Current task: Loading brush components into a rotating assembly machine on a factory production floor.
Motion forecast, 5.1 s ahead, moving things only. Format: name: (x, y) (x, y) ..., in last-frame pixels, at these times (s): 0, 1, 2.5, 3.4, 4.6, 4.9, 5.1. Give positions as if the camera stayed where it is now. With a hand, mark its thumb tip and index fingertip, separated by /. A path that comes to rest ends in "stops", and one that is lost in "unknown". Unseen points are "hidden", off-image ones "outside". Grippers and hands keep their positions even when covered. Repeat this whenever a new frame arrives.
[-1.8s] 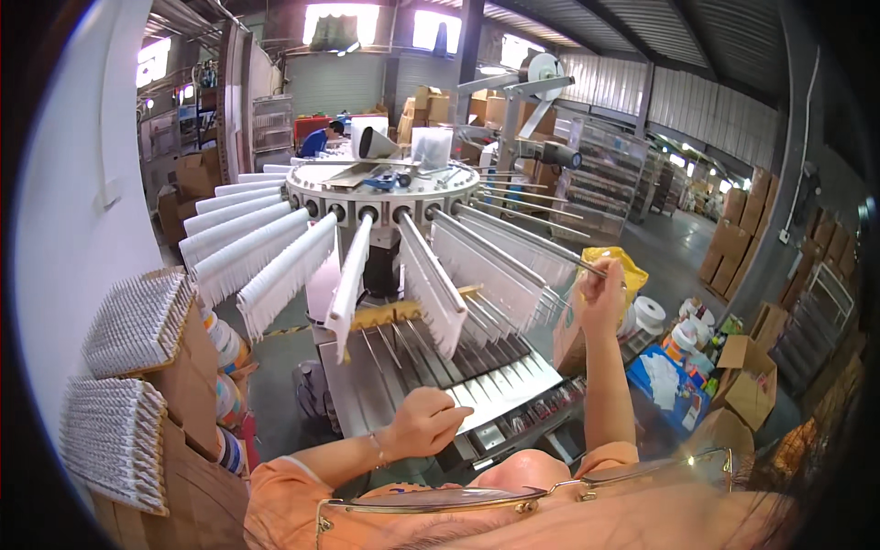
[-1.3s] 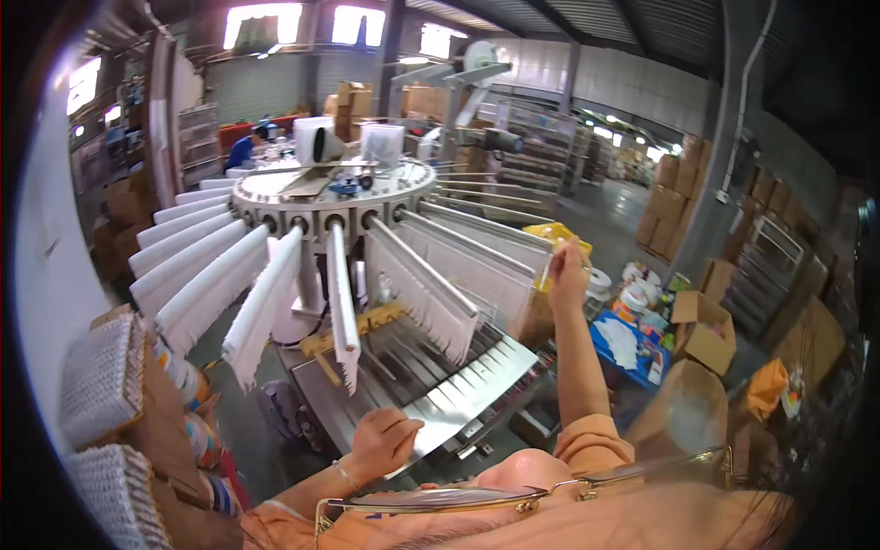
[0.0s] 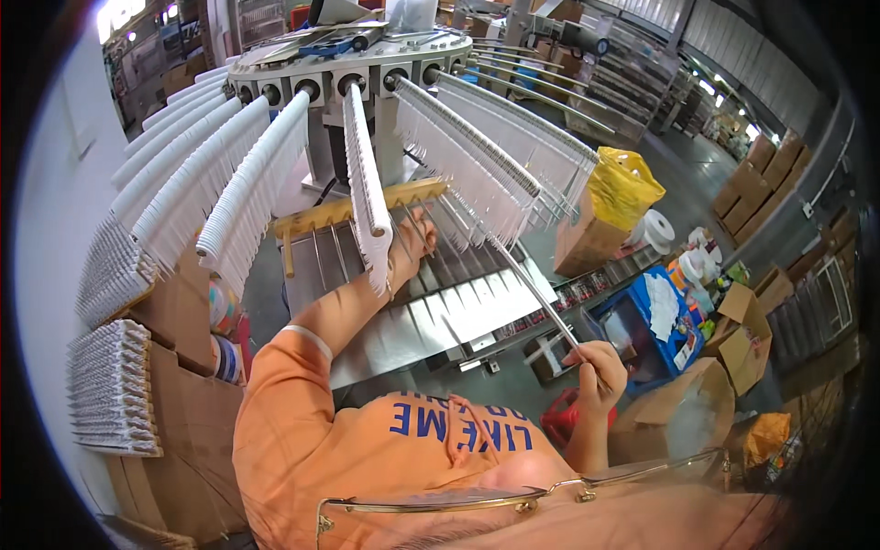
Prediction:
metal transfer rod: (520, 272) (551, 293) (548, 330) (629, 325) (549, 107) (546, 102) (540, 99)
row of white brush components: (481, 241) (541, 294) (535, 322) (625, 336) (544, 122) (545, 119) (534, 112)
left hand: (425, 215)/(431, 213) (431, 198)/(441, 208) (579, 370)/(599, 360) (580, 259)/(584, 258) (513, 313)/(528, 303) (476, 316)/(485, 308) (470, 318)/(477, 312)
right hand: (583, 361)/(581, 347) (581, 334)/(578, 327) (610, 396)/(613, 385) (681, 369)/(681, 362) (631, 135)/(615, 141) stops

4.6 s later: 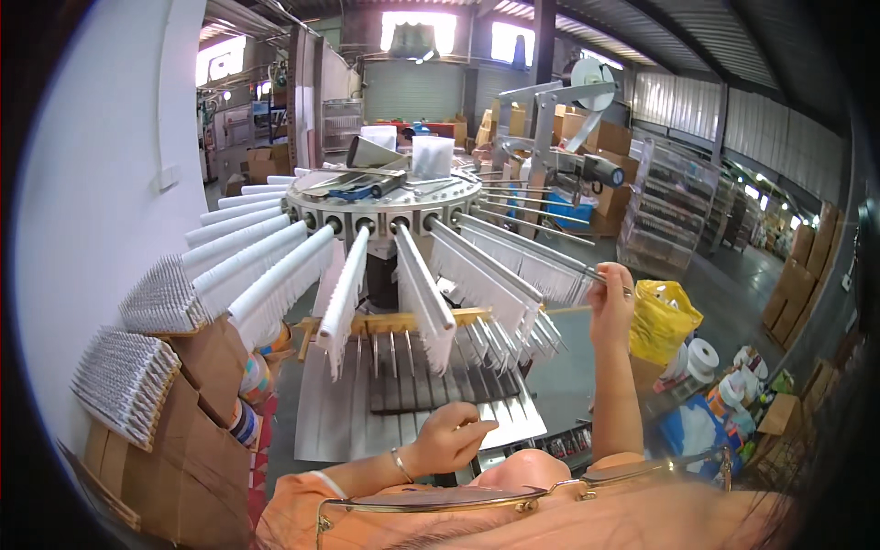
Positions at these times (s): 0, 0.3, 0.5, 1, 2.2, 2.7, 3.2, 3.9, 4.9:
metal transfer rod: (536, 249) (535, 244) (531, 242) (596, 280) (524, 387) (540, 397) (557, 408) (562, 409) (604, 433)
row of white brush components: hidden hidden hidden hidden (513, 370) (535, 399) (549, 415) (554, 415) (594, 440)
left hand: (481, 431)/(493, 423) (448, 428)/(456, 422) (443, 429)/(449, 424) (448, 442)/(458, 435) (489, 365)/(496, 358) (478, 328)/(480, 333) (499, 370)/(496, 349) (492, 365)/(496, 340) (539, 403)/(552, 364)
right hand: (614, 267)/(600, 275) (612, 264)/(597, 281) (613, 264)/(599, 280) (668, 303)/(655, 318) (551, 430)/(548, 421) (572, 445)/(569, 435) (585, 462)/(586, 455) (596, 463)/(590, 459) (651, 494)/(656, 484)

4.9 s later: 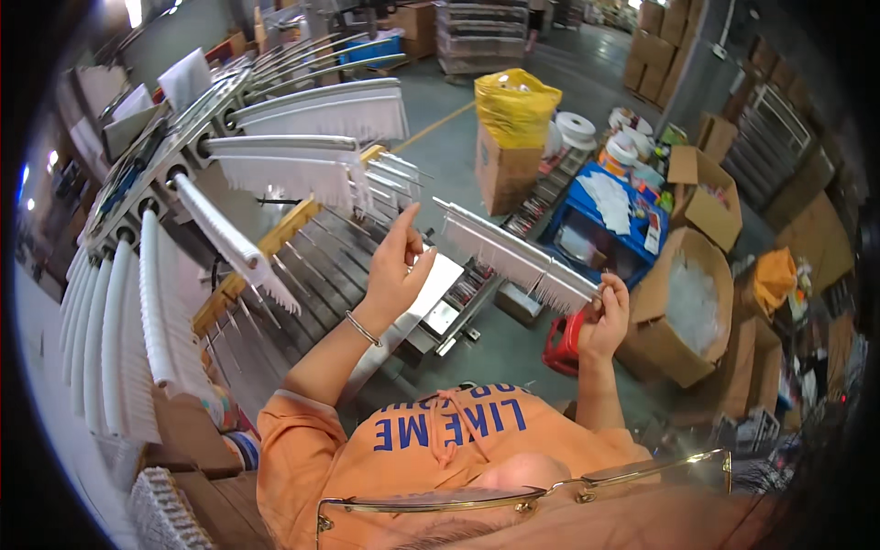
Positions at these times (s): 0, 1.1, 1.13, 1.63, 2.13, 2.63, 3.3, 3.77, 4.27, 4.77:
metal transfer rod: (520, 246) (527, 199) (529, 196) (549, 174) (506, 117) (445, 64) (331, 75) (330, 77) (419, 66) (468, 183)
row of white brush components: (514, 258) (535, 198) (535, 195) (556, 176) (514, 124) (459, 71) (341, 83) (335, 87) stops
left hand: (432, 257)/(419, 210) (507, 154)/(493, 148) (490, 150)/(476, 142) (466, 155)/(473, 149) (422, 104)/(423, 99) (394, 99)/(386, 69) (385, 319)/(384, 312) (381, 325)/(380, 320) (380, 322)/(380, 318) (336, 256)/(335, 237)
right hand: (608, 288)/(607, 276) (600, 209)/(593, 201) (603, 208)/(597, 200) (619, 182)/(613, 173) (589, 123)/(579, 123) (534, 58)/(519, 61) (428, 42)/(416, 66) (427, 43)/(415, 69) (504, 48)/(490, 68) (568, 188)/(555, 192)

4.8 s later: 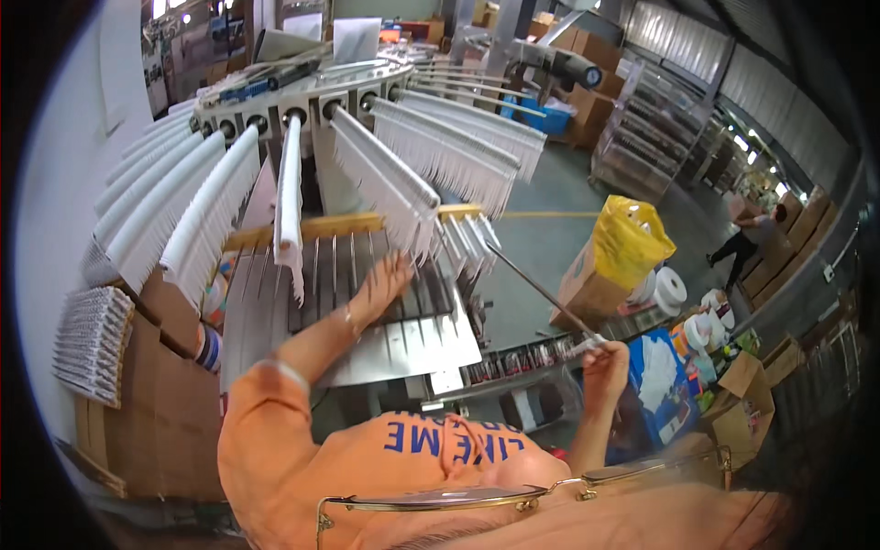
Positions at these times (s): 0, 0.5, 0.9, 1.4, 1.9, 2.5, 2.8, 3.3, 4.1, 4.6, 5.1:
metal transfer rod: (543, 291) (485, 316) (496, 325) (495, 302) (519, 335) (500, 282) (512, 301) (554, 360) (612, 294) (602, 169) (530, 116)
row of white brush components: hidden hidden (480, 315) (480, 296) (509, 346) (491, 290) (505, 311) (550, 366) (624, 295) (611, 177) (528, 126)
left hand: (397, 273)/(406, 257) (427, 236)/(430, 238) (455, 296)/(465, 287) (445, 247)/(452, 242) (449, 275)/(451, 251) (449, 260)/(462, 222) (459, 288)/(476, 244) (504, 308)/(520, 274) (558, 257)/(563, 252) (545, 146)/(553, 126) (565, 212)/(581, 182)
right hand: (624, 349)/(610, 346) (521, 380)/(520, 362) (527, 388)/(528, 377) (523, 370)/(524, 357) (546, 420)/(550, 409) (530, 349)/(525, 336) (557, 391)/(547, 374) (624, 418)/(622, 413) (671, 317)/(666, 312) (653, 200)/(644, 196) (577, 133)/(569, 127)

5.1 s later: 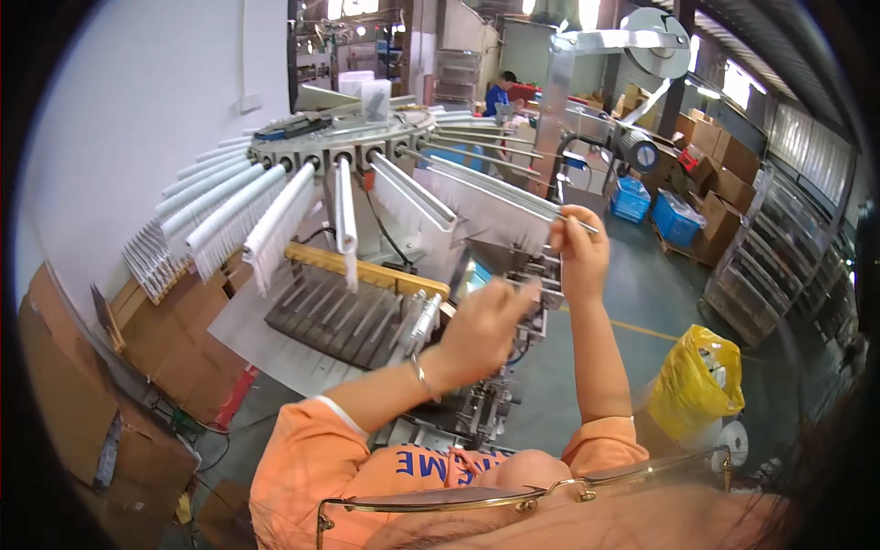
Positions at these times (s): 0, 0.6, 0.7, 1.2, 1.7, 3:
metal transfer rod: (506, 191) (471, 177) (472, 176) (489, 184) (609, 356) (364, 387)
row of white brush components: (488, 202) (457, 190) (454, 187) (454, 185) (444, 184) (444, 184)
left hand: (504, 317)/(530, 283) (335, 380)/(342, 374) (331, 379)/(337, 374) (331, 377)/(336, 374) (351, 364)/(358, 362) (401, 381)/(414, 376)
right hand: (572, 219)/(564, 211) (553, 198)/(534, 217) (557, 198)/(538, 217) (579, 210)/(558, 223) (676, 417)/(657, 418) (352, 458)/(349, 448)

